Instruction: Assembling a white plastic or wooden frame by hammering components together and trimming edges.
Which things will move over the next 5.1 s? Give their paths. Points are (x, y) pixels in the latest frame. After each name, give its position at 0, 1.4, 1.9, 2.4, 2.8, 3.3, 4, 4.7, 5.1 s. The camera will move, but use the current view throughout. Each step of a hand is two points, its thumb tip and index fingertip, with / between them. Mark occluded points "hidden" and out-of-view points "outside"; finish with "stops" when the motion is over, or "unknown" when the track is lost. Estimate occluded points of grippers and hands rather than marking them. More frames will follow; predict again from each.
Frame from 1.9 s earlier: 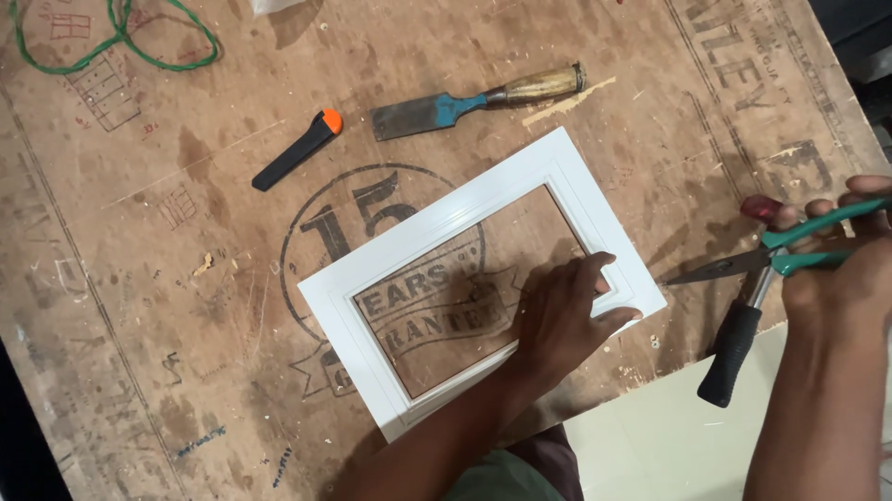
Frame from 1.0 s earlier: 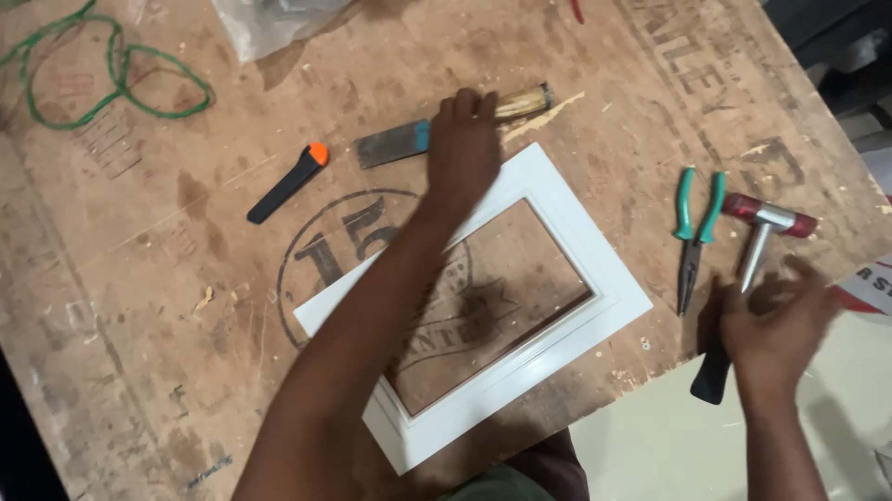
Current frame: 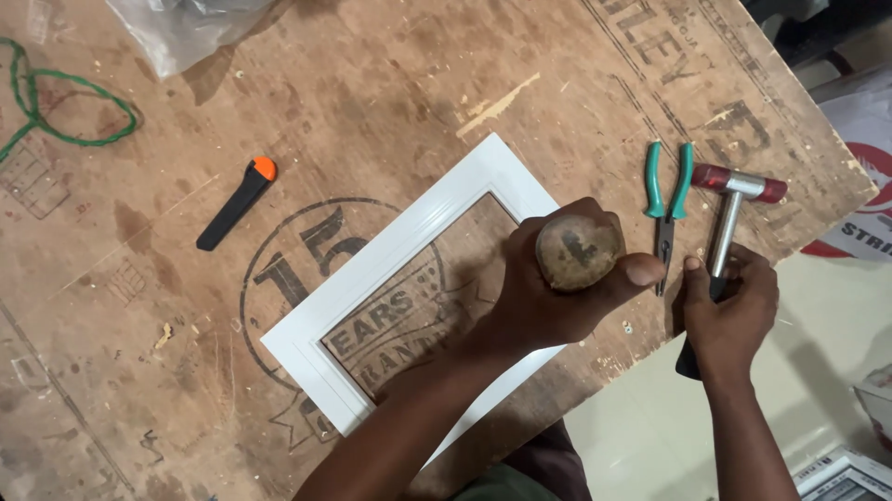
wood-handled chisel: (577, 257) (667, 316) (666, 325) (671, 331) (668, 320) (677, 339) (658, 374) (645, 359) (647, 331)
red-faced mallet with black grip: (721, 257) (750, 287) (703, 287) (660, 286) (628, 285) stops
left hand: (653, 269)/(606, 274) (692, 353)/(689, 316) (727, 355)/(700, 325) (737, 369)/(728, 329) (748, 378)/(792, 305) (787, 402)/(840, 371) outside/(848, 439) (754, 461)/(799, 404) (758, 404)/(806, 337)
right hand: (690, 261)/(722, 261) (714, 288)/(744, 278) unknown

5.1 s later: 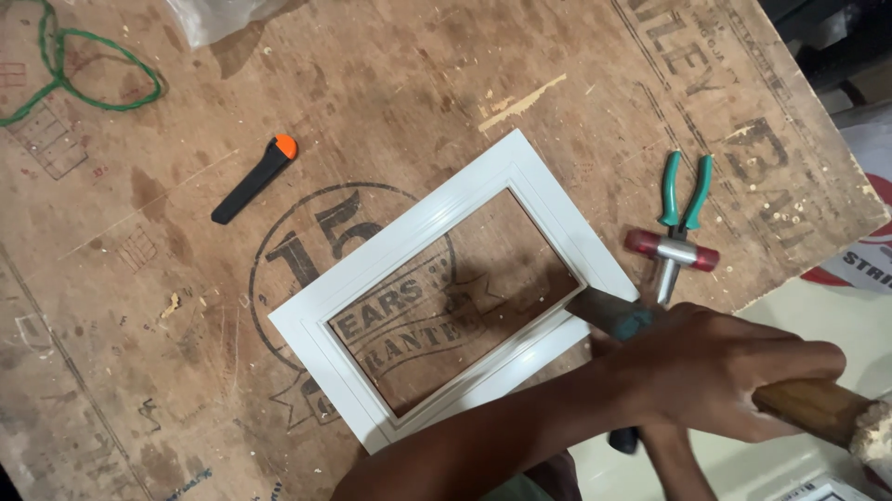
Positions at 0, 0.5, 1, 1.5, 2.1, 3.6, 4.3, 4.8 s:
wood-handled chisel: (676, 348) (707, 350) (684, 322) (587, 219) (705, 270) (603, 378) (569, 312) (566, 325)
red-faced mallet with black grip: (661, 299) (762, 313) (889, 330) (662, 336) (662, 336) (820, 391) (656, 311) (656, 311)
left hand: (784, 428)/(836, 364) (796, 416)/(816, 360) (775, 384)/(774, 333) (658, 187)/(623, 218) (795, 321)/(784, 272) (678, 420)/(623, 411) (660, 290)/(600, 270) (642, 293)/(613, 314)

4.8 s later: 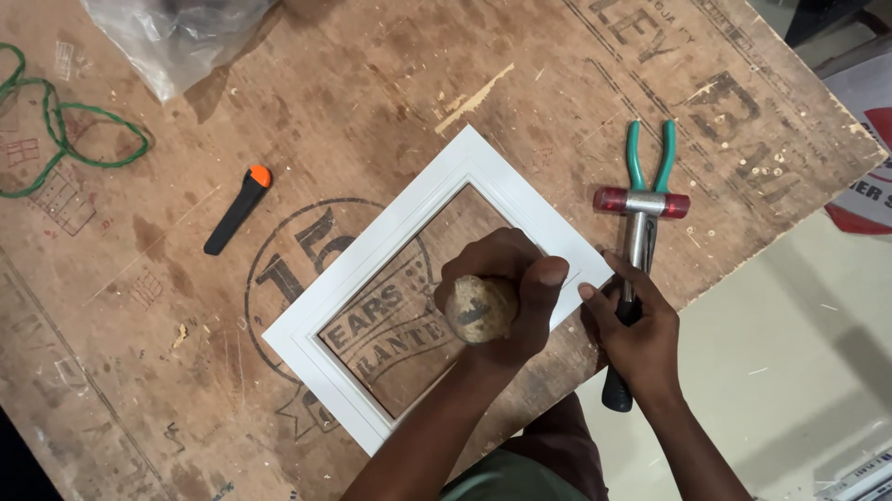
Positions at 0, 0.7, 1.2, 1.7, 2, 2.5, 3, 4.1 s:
green-handled long-nose pliers: (648, 181) (648, 181) (648, 181) (648, 181) (648, 181) (648, 181) (648, 181) (534, 260)
wood-handled chisel: (495, 295) (535, 312) (607, 307) (627, 297) (658, 239) (702, 192) (387, 141) (401, 163)
red-faced mallet with black grip: (633, 283) (633, 283) (687, 293) (754, 307) (803, 317) (756, 316) (715, 245) (634, 210)
left hand: (559, 256)/(542, 281) (598, 275)/(560, 287) (679, 309)/(619, 301) (670, 311)/(652, 265) (755, 246)/(746, 195) (820, 181)/(827, 104) (474, 125)/(464, 88) (556, 348)/(537, 260)

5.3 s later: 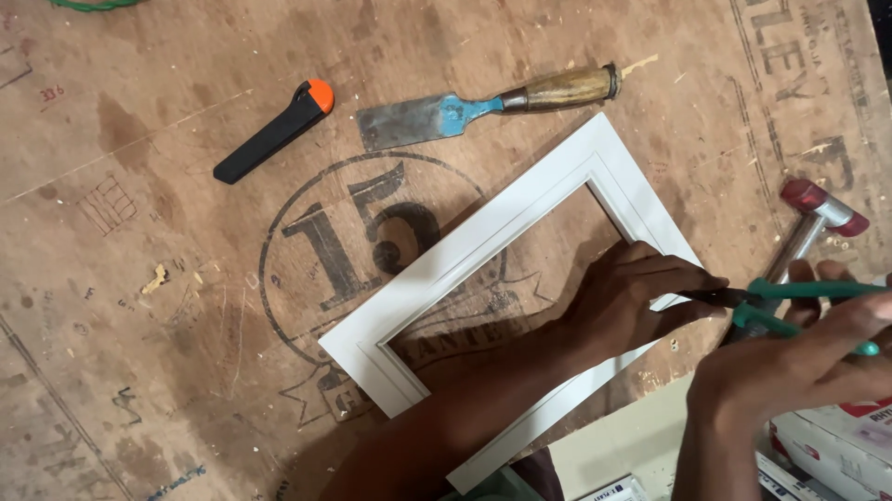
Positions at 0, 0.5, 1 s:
green-handled long-nose pliers: (753, 301) (760, 280) hidden
left hand: (710, 313)/(715, 287) (677, 334)/(688, 249) (687, 333)/(697, 260)
right hand: (836, 312)/(844, 297) (883, 257)/(847, 254) unknown

